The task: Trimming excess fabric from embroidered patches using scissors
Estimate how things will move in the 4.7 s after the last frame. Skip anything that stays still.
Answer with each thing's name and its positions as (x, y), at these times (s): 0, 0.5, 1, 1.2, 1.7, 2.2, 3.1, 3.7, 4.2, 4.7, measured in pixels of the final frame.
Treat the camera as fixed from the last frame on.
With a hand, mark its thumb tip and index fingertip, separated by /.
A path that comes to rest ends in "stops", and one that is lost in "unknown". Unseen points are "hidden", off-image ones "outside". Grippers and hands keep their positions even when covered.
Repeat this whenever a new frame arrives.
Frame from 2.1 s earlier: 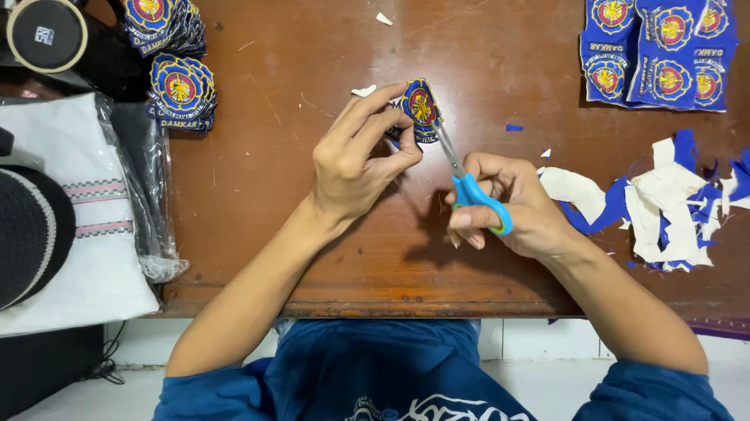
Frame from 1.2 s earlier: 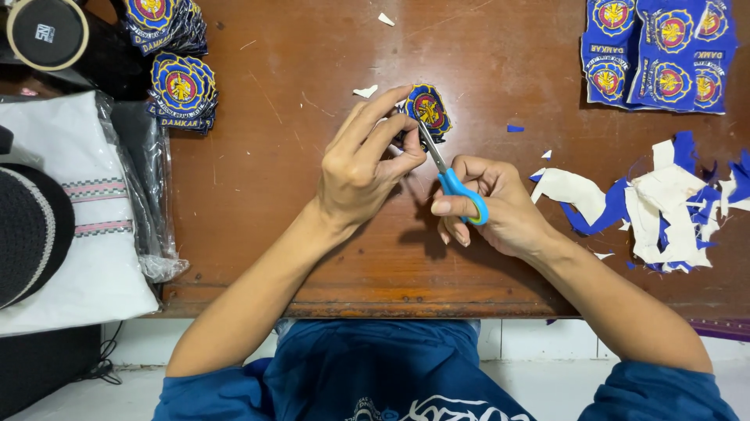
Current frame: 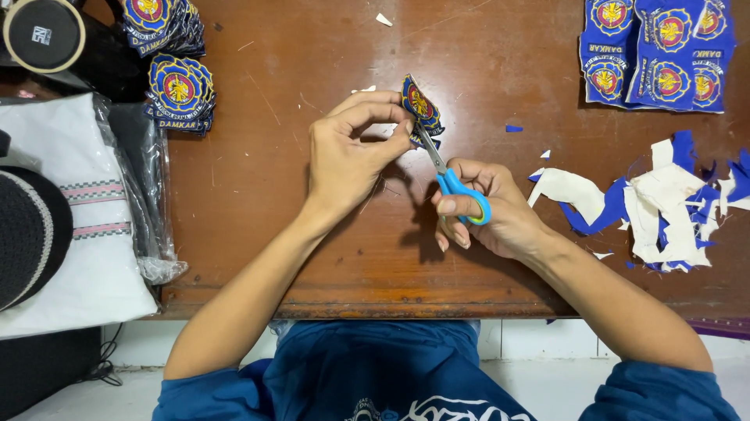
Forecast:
blue-handled scissors: (448, 178) (448, 178) (448, 176) (448, 176) (450, 179) (512, 129) (510, 134) (457, 179) (456, 177) (460, 174)
embroidered DAMKAR patch: (421, 111) (424, 112) (426, 111) (427, 111) (420, 102) (459, 136) (442, 114) stops
left hand: (409, 125)/(408, 119) (414, 126)/(411, 122) (413, 128)/(412, 122) (414, 128)/(411, 121) (402, 119)/(400, 111) (433, 151)/(433, 143) (428, 136)/(421, 108) (415, 127)/(406, 93) (420, 135)/(415, 106) (414, 134)/(408, 101)
right hand: (433, 207)/(442, 204) (434, 208)/(447, 204) (434, 206)/(448, 204) (431, 207)/(448, 203) (434, 216)/(447, 201) (472, 140)/(517, 124) (471, 156)/(501, 139) (444, 219)/(456, 202) (447, 217)/(458, 203) (454, 218)/(453, 192)

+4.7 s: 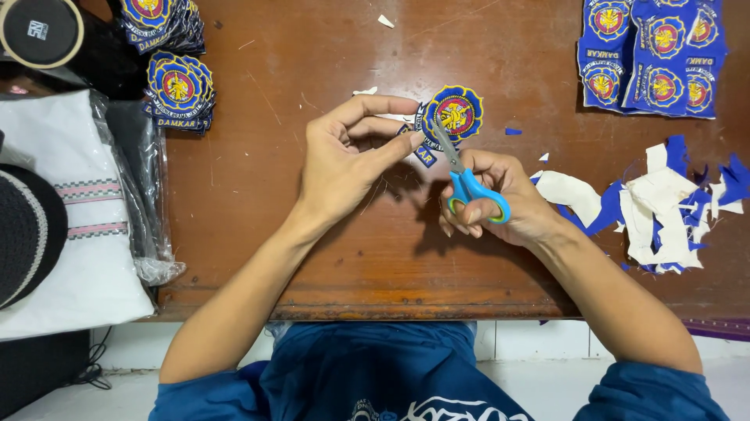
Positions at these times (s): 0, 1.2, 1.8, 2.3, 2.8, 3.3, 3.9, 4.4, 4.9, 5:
blue-handled scissors: (462, 175) (505, 163) (513, 159) (497, 172) (504, 166) (466, 191) (463, 184) (460, 192) (525, 126) (535, 117)
embroidered DAMKAR patch: (445, 122) (469, 152) (469, 152) (462, 156) (463, 154) (442, 118) (447, 126) (443, 111) (464, 140) (472, 128)
left hand: (417, 136)/(411, 103) (449, 160)/(449, 159) (443, 160)/(439, 153) (443, 163)/(451, 151) (446, 166)/(442, 159) (422, 137)/(417, 128) (423, 133)/(421, 135) (418, 132)/(413, 125) (432, 165)/(432, 154) (418, 154)/(423, 149)
right hand: (455, 219)/(454, 193) (469, 164)/(506, 146) (481, 160)/(518, 142) (466, 168)/(506, 151) (466, 165)/(503, 150) (456, 233)/(474, 222) (450, 222)/(468, 213) (450, 237)/(464, 216) (481, 149)/(531, 135) (490, 138)/(543, 124)

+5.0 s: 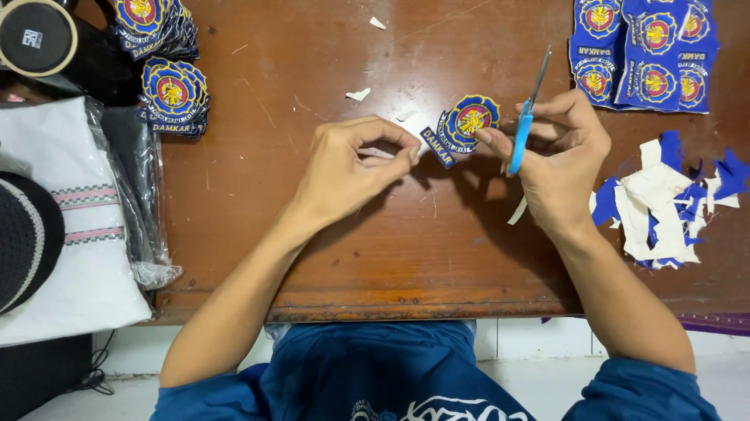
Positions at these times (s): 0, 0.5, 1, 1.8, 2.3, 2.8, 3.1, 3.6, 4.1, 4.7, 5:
blue-handled scissors: (526, 115) (509, 129) (464, 185) (462, 181) (458, 179) (449, 174) (446, 173) (447, 176) (454, 174) (450, 175) (448, 172)
embroidered DAMKAR patch: (464, 127) (447, 145) (405, 130) (403, 132) (405, 134) (404, 131) stops
left hand: (410, 154)/(416, 149) (415, 173)/(421, 124) (409, 140)/(403, 107) (410, 134)/(404, 115) (410, 140)/(408, 114) (412, 132)/(406, 117) (417, 133)/(412, 121) (417, 132)/(413, 120) (413, 132)/(409, 118) (414, 132)/(409, 111) (414, 132)/(408, 111)
right hand: (482, 137)/(534, 121) (465, 155)/(514, 133) (454, 233)/(463, 206) (457, 223)/(462, 204) (455, 219)/(461, 201) (458, 215)/(434, 191) (448, 219)/(435, 184) (433, 216)/(438, 188) (438, 214)/(449, 186) (439, 214)/(448, 192) (439, 212)/(441, 187)

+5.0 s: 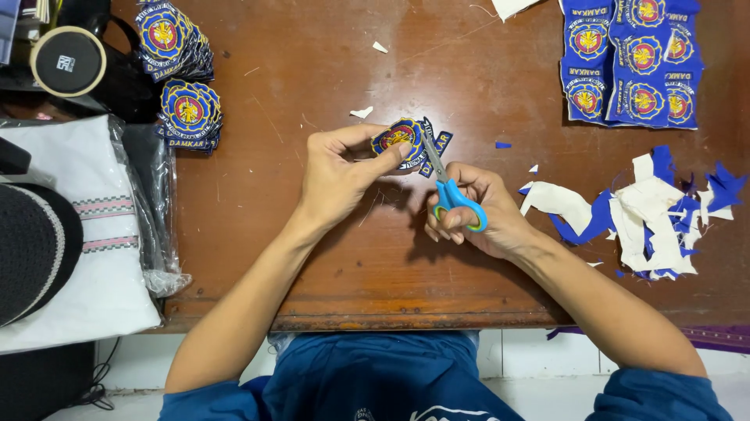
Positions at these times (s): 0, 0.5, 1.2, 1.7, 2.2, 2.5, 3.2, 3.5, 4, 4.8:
blue-handled scissors: (446, 185) (448, 185) (482, 159) (493, 156) (477, 170) (483, 164) (505, 147) (447, 197) (443, 190) (445, 188)
embroidered DAMKAR patch: (409, 145) (406, 145) (419, 151) (440, 168) (436, 165) (440, 172) (419, 152) (404, 133) (412, 142) (414, 143)
left hand: (413, 148)/(408, 128) (413, 149)/(409, 131) (427, 155)/(422, 144) (439, 167)/(426, 146) (443, 174)/(444, 166) (435, 166)/(436, 165) (412, 153)/(411, 148) (391, 132)/(391, 126) (402, 142)/(403, 138) (404, 145)/(403, 142)
right hand: (438, 223)/(440, 199) (450, 221)/(437, 206) (454, 185)/(469, 164) (459, 168)/(494, 153) (448, 179)/(477, 162) (451, 174)/(480, 159) (467, 165)/(498, 146) (438, 240)/(450, 214) (434, 228)/(447, 213) (432, 223)/(444, 209)

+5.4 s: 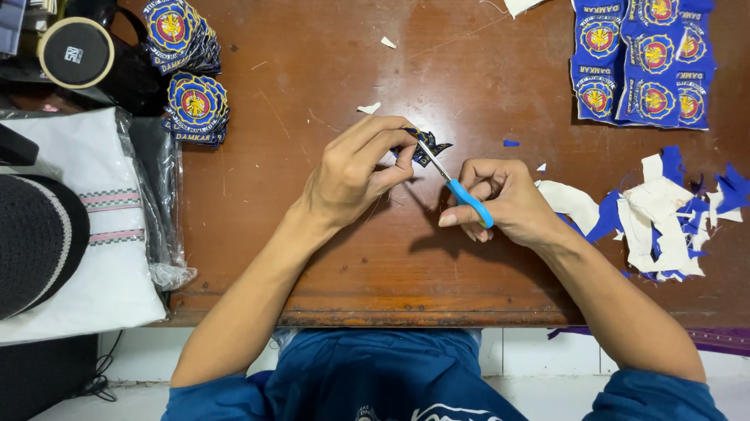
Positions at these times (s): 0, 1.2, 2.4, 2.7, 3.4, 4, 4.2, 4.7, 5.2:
blue-handled scissors: (455, 186) (520, 133) (457, 191) (457, 189) (458, 186) (449, 184) (446, 184) (497, 147) (508, 142)
embroidered DAMKAR patch: (423, 146) (456, 150) (402, 141) (406, 145) (403, 149) (401, 146) (400, 143) (416, 151) (435, 167)
left hand: (410, 142)/(412, 144) (423, 174)/(425, 168) (420, 141)/(407, 105) (421, 144)/(413, 110) (412, 147)/(414, 121) (411, 141)/(410, 112) (413, 137)/(407, 109) (428, 149)/(418, 118) (453, 170)/(446, 144)
right hand: (443, 222)/(458, 210) (479, 146)/(520, 128) (447, 237)/(462, 214) (446, 229)/(461, 209) (458, 216)/(458, 212) (446, 213)/(446, 206) (437, 214)/(440, 203) (460, 173)/(481, 156) (468, 161)/(498, 145)

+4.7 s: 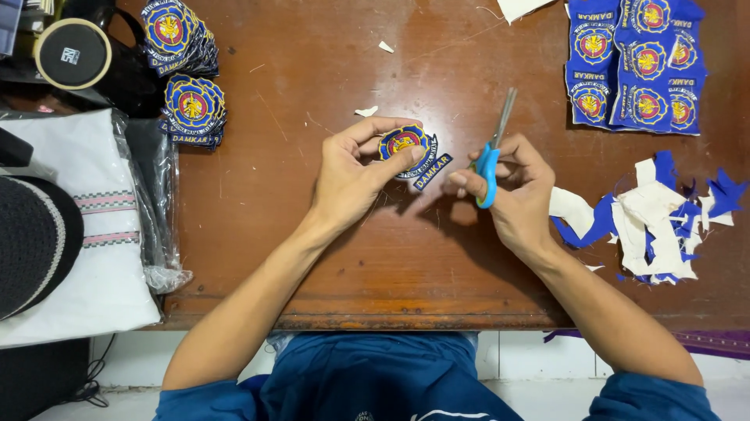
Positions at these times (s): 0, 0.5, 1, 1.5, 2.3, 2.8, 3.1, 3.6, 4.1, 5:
blue-handled scissors: (492, 150) (504, 145) (498, 155) (482, 171) (467, 195) (456, 194) (454, 193) (453, 195) (459, 191) (484, 154)
embroidered DAMKAR patch: (412, 153) (431, 169) (443, 171) (441, 176) (403, 150) (401, 153) (401, 156) (399, 160) (397, 156) (421, 166)
left hand: (424, 151)/(414, 121) (449, 172)/(442, 146) (443, 167)/(449, 162) (447, 174)/(445, 172) (414, 144)/(405, 115) (408, 154)/(409, 128) (410, 158)/(406, 129) (404, 161)/(407, 128) (402, 152)/(399, 118) (428, 144)/(423, 129)
right hand: (456, 175)/(476, 158) (464, 163)/(493, 148) (461, 171)/(494, 152) (452, 179)/(483, 161) (455, 239)/(468, 210) (448, 234)/(461, 214) (448, 235)/(461, 216) (445, 236)/(461, 217) (449, 231)/(462, 211) (448, 183)/(468, 161)

